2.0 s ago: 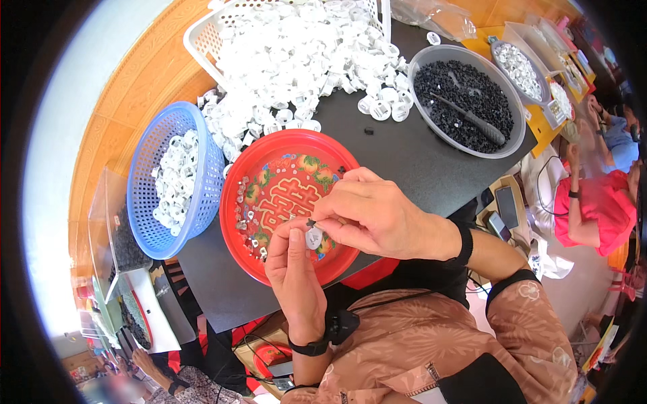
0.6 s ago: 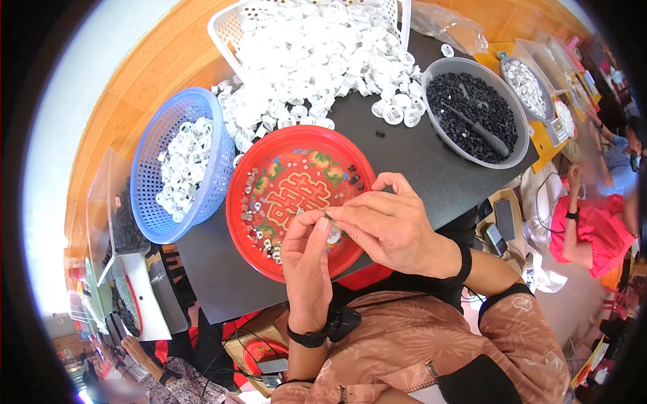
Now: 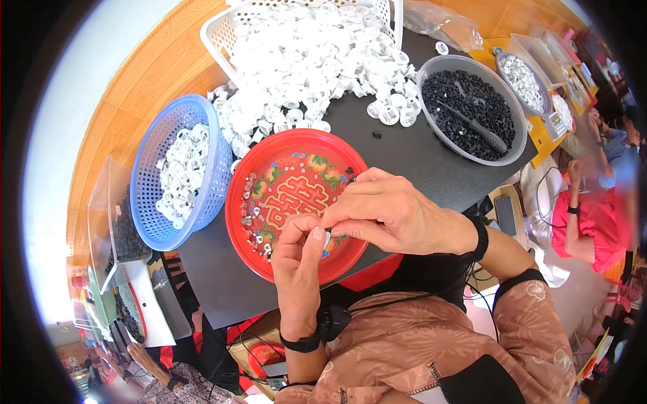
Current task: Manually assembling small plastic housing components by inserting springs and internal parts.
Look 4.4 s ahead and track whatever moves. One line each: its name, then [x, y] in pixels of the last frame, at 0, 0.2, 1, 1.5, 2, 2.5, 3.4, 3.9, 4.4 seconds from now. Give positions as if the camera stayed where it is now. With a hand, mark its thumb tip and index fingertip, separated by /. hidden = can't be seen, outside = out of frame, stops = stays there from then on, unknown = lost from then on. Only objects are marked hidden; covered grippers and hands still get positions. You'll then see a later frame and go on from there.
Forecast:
round white plastic housing: [327, 240] [327, 245] [322, 242] [322, 231] [316, 232] [318, 235] [327, 234] hidden hidden
left hand: [318, 229]/[322, 223] [315, 230]/[320, 217] [308, 230]/[314, 217] [303, 227]/[315, 206] [295, 230]/[316, 207] [301, 234]/[311, 217] [318, 226]/[318, 222] [335, 218]/[331, 211] [339, 215]/[336, 209]
right hand: [340, 230]/[332, 221] [335, 235]/[327, 224] [336, 231]/[337, 226] [337, 231]/[342, 225] [335, 238]/[337, 229] [334, 245]/[336, 234] [336, 237]/[331, 226] [348, 218]/[343, 216] [354, 217]/[345, 213]

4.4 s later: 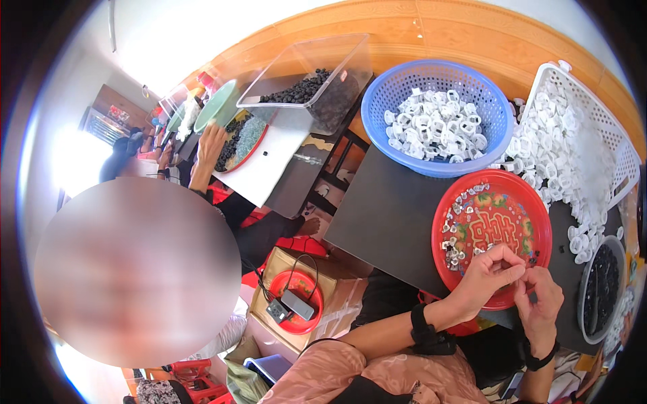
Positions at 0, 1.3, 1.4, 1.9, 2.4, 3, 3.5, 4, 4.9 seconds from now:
round white plastic housing: hidden [507, 265] [506, 267] [491, 250] [489, 254] [514, 258] hidden hidden hidden
round white plastic housing: hidden hidden hidden hidden hidden hidden hidden [557, 177] [510, 263]
left hand: [520, 271]/[520, 265] [495, 259]/[498, 252] [496, 262]/[497, 254] [478, 238]/[489, 238] [481, 246]/[485, 245] [487, 252]/[493, 240] [479, 258]/[484, 250] [479, 256]/[484, 251] [496, 259]/[505, 243]
right hand: [521, 280]/[526, 274] [506, 274]/[509, 257] [504, 277]/[509, 258] [500, 262]/[503, 252] [491, 271]/[499, 262] [510, 276]/[520, 258] [566, 173]/[568, 165] [558, 182]/[559, 173] [522, 273]/[529, 247]

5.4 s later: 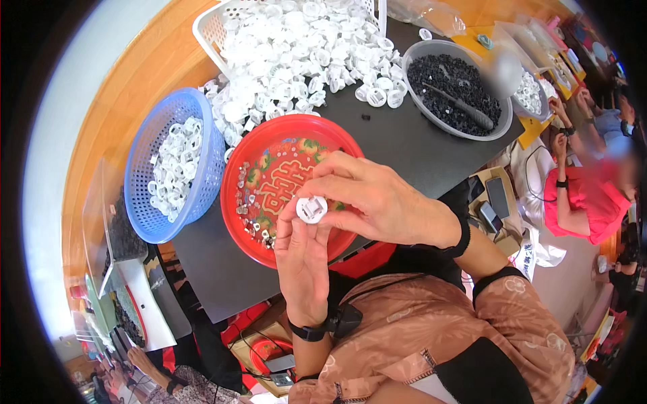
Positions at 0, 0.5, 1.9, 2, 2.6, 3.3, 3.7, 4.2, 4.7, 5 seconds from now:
round white plastic housing: [311, 208] [304, 204] [240, 188] [235, 180] [225, 118] [227, 155] [230, 165] [234, 178] [230, 195] [228, 207]
small metal spring clip: hidden hidden [236, 159] [233, 152] [215, 103] [233, 130] [234, 156] [216, 164] [213, 178] [222, 207]
left hand: [299, 221]/[294, 191] [290, 221]/[285, 192] [226, 194]/[228, 174] [223, 188]/[225, 167] [209, 117]/[207, 110] [227, 158]/[217, 146] [236, 165]/[229, 159] [217, 178]/[216, 172] [217, 207]/[210, 186] [214, 220]/[214, 187]
right hand: [327, 217]/[312, 196] [322, 212]/[301, 186] [253, 155]/[256, 150] [250, 152]/[253, 149] [227, 104]/[229, 112] [250, 125]/[257, 125] [245, 150]/[251, 147] [230, 166]/[231, 158] [230, 178]/[232, 168] [247, 205]/[236, 195]

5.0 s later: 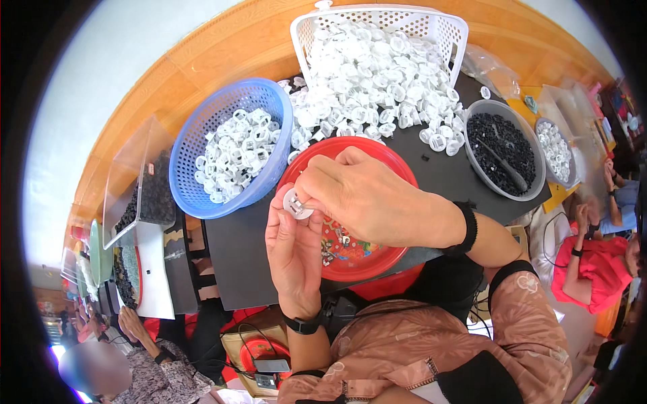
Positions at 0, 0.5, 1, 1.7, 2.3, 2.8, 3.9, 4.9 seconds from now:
round white plastic housing: [297, 204] [303, 206] [306, 207] [320, 207] [321, 209] [326, 208] [319, 216] [333, 243]
left hand: [282, 212]/[286, 182] [293, 214]/[294, 188] [295, 213]/[297, 188] [306, 211]/[304, 183] [317, 211]/[317, 187] [322, 220]/[321, 192] [319, 228]/[319, 201] [324, 247]/[329, 230]
right hand: [321, 208]/[314, 196] [323, 213]/[314, 203] [326, 212]/[318, 203] [333, 222]/[329, 198] [338, 217]/[331, 194] [341, 220]/[334, 193] [345, 229]/[338, 212] [393, 183]/[402, 183]

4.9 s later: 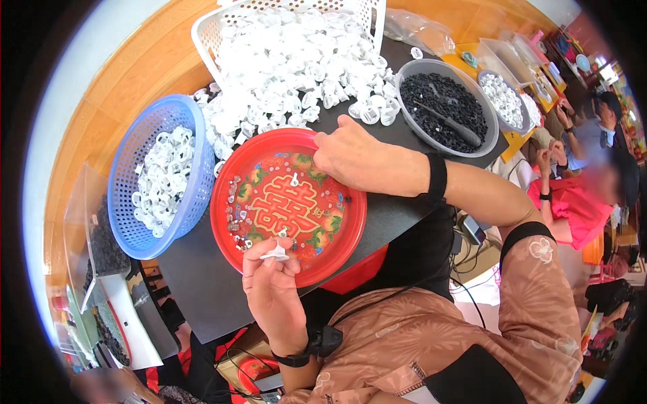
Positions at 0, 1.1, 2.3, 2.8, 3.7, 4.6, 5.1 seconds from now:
round white plastic housing: [275, 254] [273, 238] [311, 243] [313, 250] [297, 219] [303, 219] [301, 241]
small black plastic insert: hidden [288, 221] [305, 229] [310, 235] [318, 200] [307, 218] [307, 245]
left hand: [267, 260]/[267, 241] [286, 229]/[283, 221] [293, 228]/[305, 229] [296, 230]/[306, 238] [284, 227]/[286, 195] [302, 233]/[293, 202] [298, 257]/[294, 222]
right hand: [328, 170]/[338, 168] [304, 216]/[301, 214] [320, 228]/[319, 219] [326, 229]/[326, 221] [334, 201]/[336, 197] [322, 224]/[329, 214] [320, 251]/[324, 243]

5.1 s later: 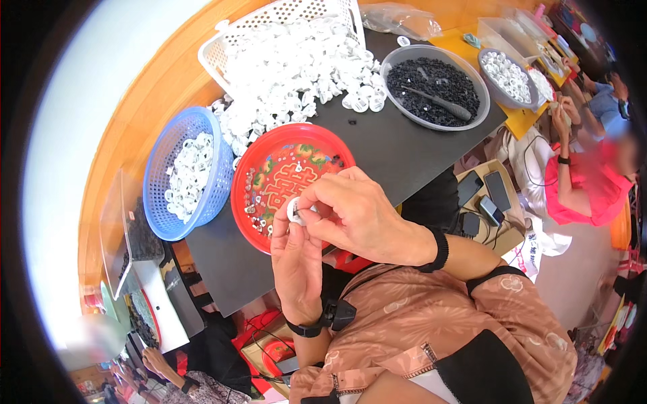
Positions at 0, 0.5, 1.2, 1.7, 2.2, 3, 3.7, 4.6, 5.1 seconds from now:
round white plastic housing: [295, 211] [295, 219] [331, 255] [344, 273] [370, 283] hidden hidden hidden hidden
left hand: [295, 225]/[292, 198] [294, 234]/[290, 209] [343, 263]/[325, 241] [353, 282]/[338, 257] [360, 297]/[343, 258] [305, 312]/[307, 300] [195, 393]/[190, 388] outside/[285, 394] [295, 277]/[295, 282]
right hand: [309, 217]/[309, 209] [311, 232]/[310, 223] [345, 264]/[343, 252] [361, 281]/[350, 271] [380, 294]/[361, 276] [373, 209]/[371, 206] [389, 166]/[386, 163] [385, 176]/[381, 173] [389, 180]/[389, 177]

